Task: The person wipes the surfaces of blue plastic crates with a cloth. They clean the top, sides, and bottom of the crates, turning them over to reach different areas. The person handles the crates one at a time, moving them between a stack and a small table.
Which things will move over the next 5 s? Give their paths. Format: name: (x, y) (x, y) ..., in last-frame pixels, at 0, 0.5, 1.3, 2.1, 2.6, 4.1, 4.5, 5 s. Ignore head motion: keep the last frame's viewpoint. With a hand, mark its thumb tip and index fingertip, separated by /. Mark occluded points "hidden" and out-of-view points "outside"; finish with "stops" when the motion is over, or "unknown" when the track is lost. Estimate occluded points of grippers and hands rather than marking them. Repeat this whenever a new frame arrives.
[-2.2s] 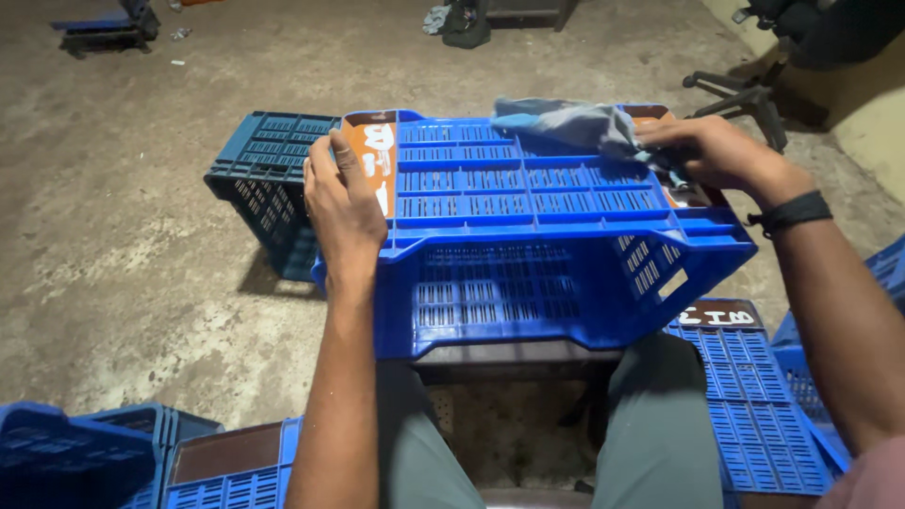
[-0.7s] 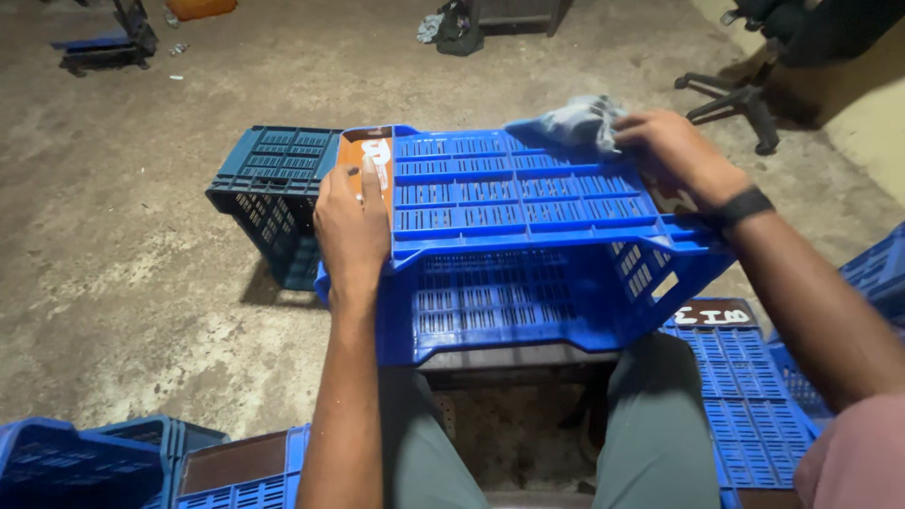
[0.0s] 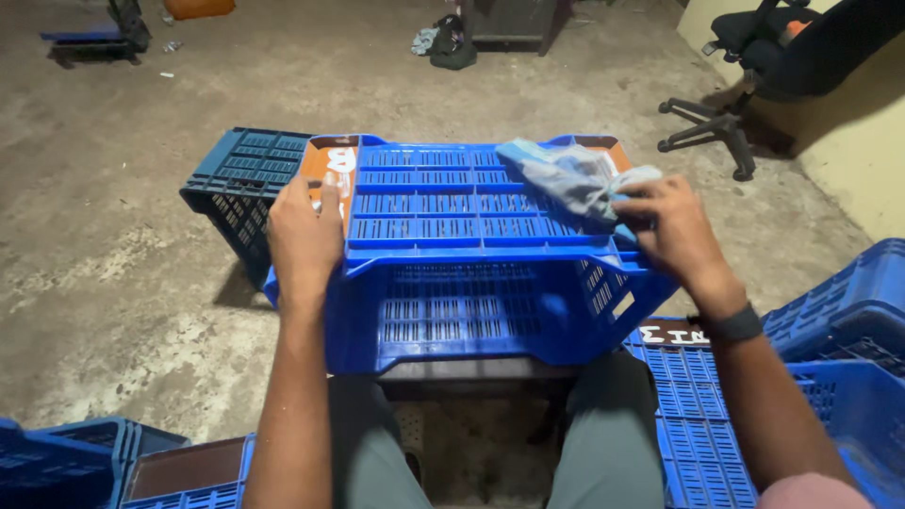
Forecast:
blue plastic crate with orange labels: (474, 252) (476, 250) (476, 249) (467, 249) (467, 257) (484, 226) (472, 207) (470, 263)
light blue-grey cloth: (577, 178) (569, 149) (379, 190) (480, 164) (376, 161) hidden hidden (668, 196)
left hand: (330, 179)/(317, 187) (327, 180)/(316, 186) (311, 173)/(317, 192) (336, 183)/(328, 181) (326, 183)/(328, 182) (253, 270)/(303, 270) (167, 183)/(266, 172) (233, 217)/(293, 219)
right hand: (639, 227)/(613, 205) (631, 192)/(601, 177) (386, 268)/(362, 241) (479, 209)/(463, 192) (408, 207)/(356, 193) (662, 253)/(646, 255) (688, 186)/(660, 192) (660, 220)/(664, 199)

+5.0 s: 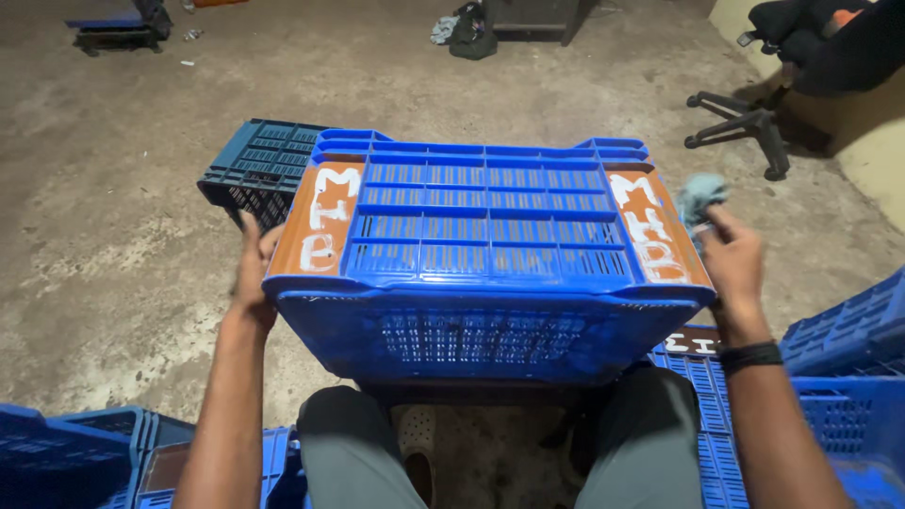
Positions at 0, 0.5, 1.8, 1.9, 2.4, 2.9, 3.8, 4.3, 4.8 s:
light blue-grey cloth: (701, 198) (662, 207) (656, 176) (649, 159) (660, 206) (577, 213) (513, 208) (455, 189) (453, 190)
left hand: (243, 216)/(304, 217) (476, 232)/(464, 186) (542, 242)/(508, 195) (543, 244)/(509, 195) (542, 228)/(509, 196) (516, 211)/(507, 195) (380, 190)/(357, 184) (373, 184)/(353, 180) (380, 187)/(355, 188)
right hand: (692, 223)/(696, 201) (643, 271)/(635, 241) (631, 227)/(623, 199) (617, 197)/(613, 183) (676, 257)/(647, 224) (541, 279)/(524, 244) (549, 268)/(528, 225) (451, 255)/(434, 216) (506, 242)/(484, 205)

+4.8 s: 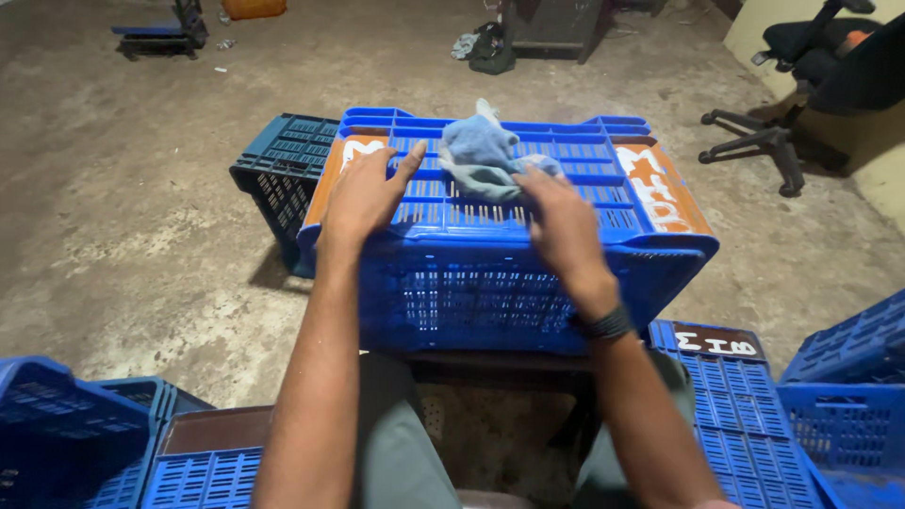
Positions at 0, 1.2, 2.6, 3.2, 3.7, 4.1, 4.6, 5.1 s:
light blue-grey cloth: (488, 158) (425, 154) (368, 117) (374, 110) (357, 129) (355, 152) (508, 139) (422, 144)
left hand: (424, 148)/(395, 155) (392, 140)/(379, 143) (366, 121)/(336, 111) (348, 122)/(322, 109) (304, 130)/(301, 113) (306, 130)/(301, 115) (329, 120)/(327, 116) (348, 119)/(362, 149)
right hand: (534, 210)/(516, 174) (411, 221)/(384, 206) (377, 204)/(371, 196) (356, 172)/(351, 159) (372, 181)/(361, 174) (383, 214)/(354, 204) (566, 192)/(540, 157) (463, 182)/(431, 168)

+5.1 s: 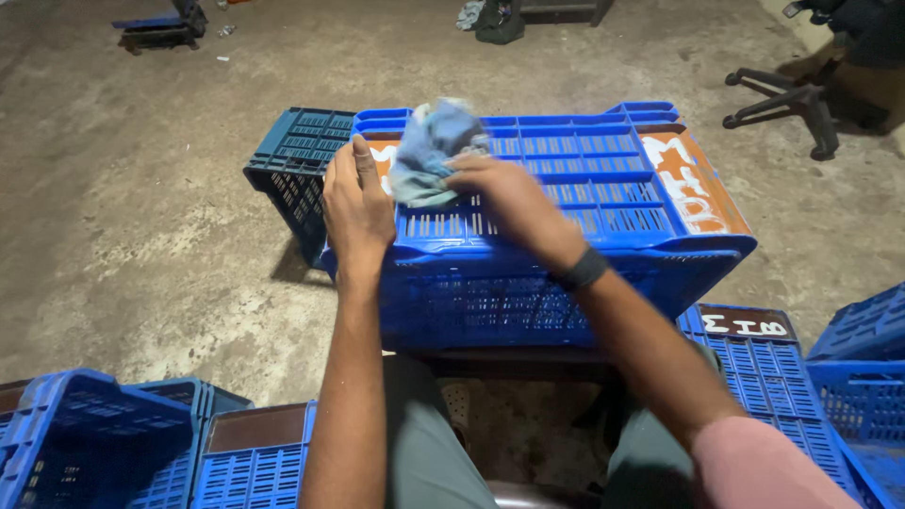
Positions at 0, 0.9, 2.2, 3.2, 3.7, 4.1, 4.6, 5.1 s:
light blue-grey cloth: (436, 153) (435, 128) (404, 104) (620, 131) (547, 123) (387, 122) (572, 115) (444, 150)
left hand: (359, 138)/(374, 162) (370, 139)/(377, 151) (382, 134)/(360, 127) (373, 138)/(345, 131) (382, 138)/(356, 130) (373, 136)/(360, 131) (370, 138)/(363, 137) (374, 139)/(379, 145)
right hand: (479, 190)/(446, 178) (457, 183)/(422, 171) (375, 159)/(353, 137) (649, 132)/(631, 106) (478, 126)/(464, 115) (372, 139)/(358, 120) outside/(663, 7) (450, 157)/(444, 141)

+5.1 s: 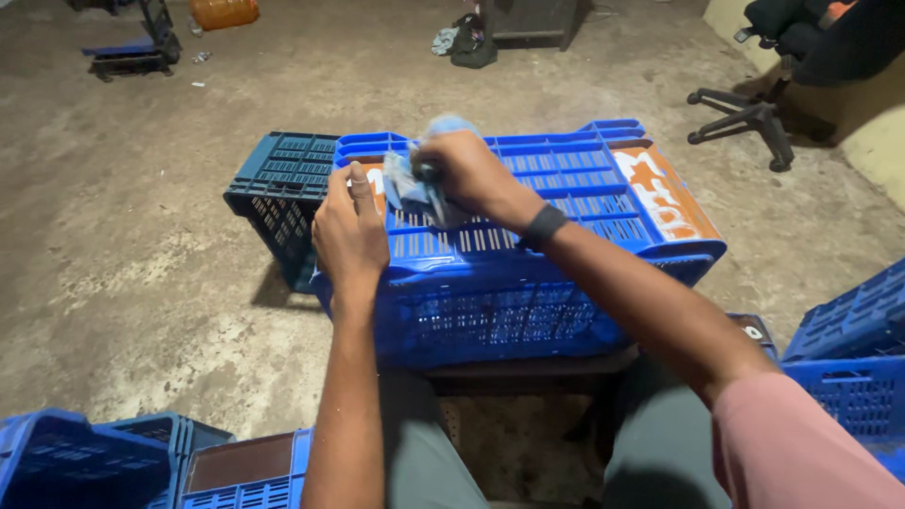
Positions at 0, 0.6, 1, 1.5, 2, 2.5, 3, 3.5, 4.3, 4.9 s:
light blue-grey cloth: (424, 173) (460, 143) (593, 126) (423, 136) (364, 158) (604, 176) (510, 189) (577, 204) (527, 197) (436, 163)
left hand: (356, 165)/(360, 171) (353, 166)/(355, 174) (351, 167)/(357, 183) (361, 165)/(363, 169) (346, 163)/(313, 156) (358, 167)/(346, 166) (358, 165)/(356, 180) stops
right hand: (430, 178)/(424, 164) (480, 158)/(460, 140) (617, 129)/(617, 112) (433, 148)/(419, 143) (388, 173)/(382, 168) (624, 219)/(603, 183) (517, 268)/(472, 236) (588, 272)/(557, 223) (562, 257)/(530, 216) (421, 229)/(386, 206)

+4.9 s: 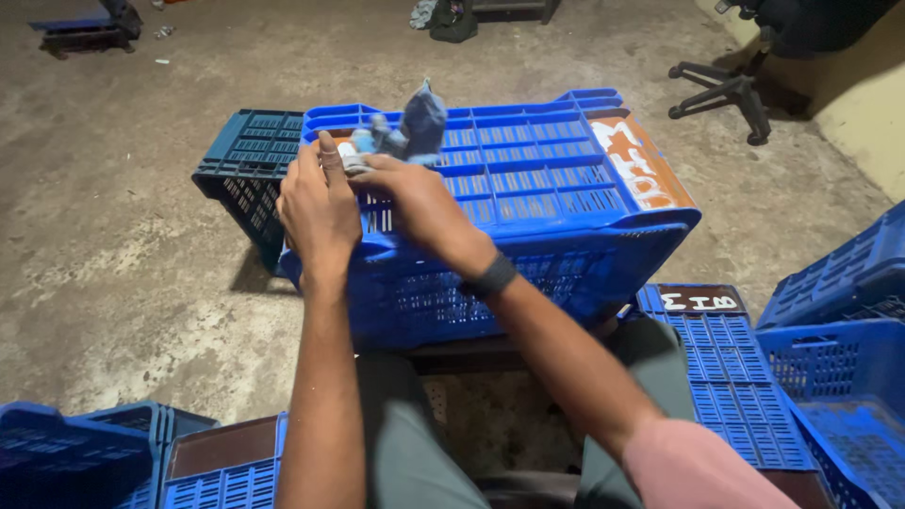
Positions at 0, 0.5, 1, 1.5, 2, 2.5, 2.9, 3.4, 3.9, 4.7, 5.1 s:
blue plastic crate with orange labels: (484, 226) (483, 227) (487, 225) (486, 227) (487, 224) (492, 217) (496, 222) (499, 223) (502, 223) (494, 224) (485, 220)
light blue-grey cloth: (404, 133) (482, 116) (375, 113) (578, 119) (469, 189) (603, 166) (457, 199) (509, 199) (332, 166) (494, 192) (539, 155)
left hand: (324, 137)/(328, 152) (331, 137)/(339, 161) (335, 145)/(337, 158) (335, 143)/(337, 159) (336, 147)/(337, 168) (339, 140)/(339, 157) (338, 142)/(336, 162) (322, 149)/(313, 131) (247, 155)/(290, 144) (314, 145)/(305, 146) (336, 145)/(304, 146)
right hand: (391, 202)/(354, 178) (510, 142)/(501, 136) (388, 162)/(349, 148) (607, 147)/(584, 123) (508, 282)/(457, 235) (598, 259)/(566, 204) (464, 267)/(433, 226) (512, 254)/(481, 210) (336, 184)/(318, 152) (530, 236)/(514, 218) (547, 198)/(538, 164)

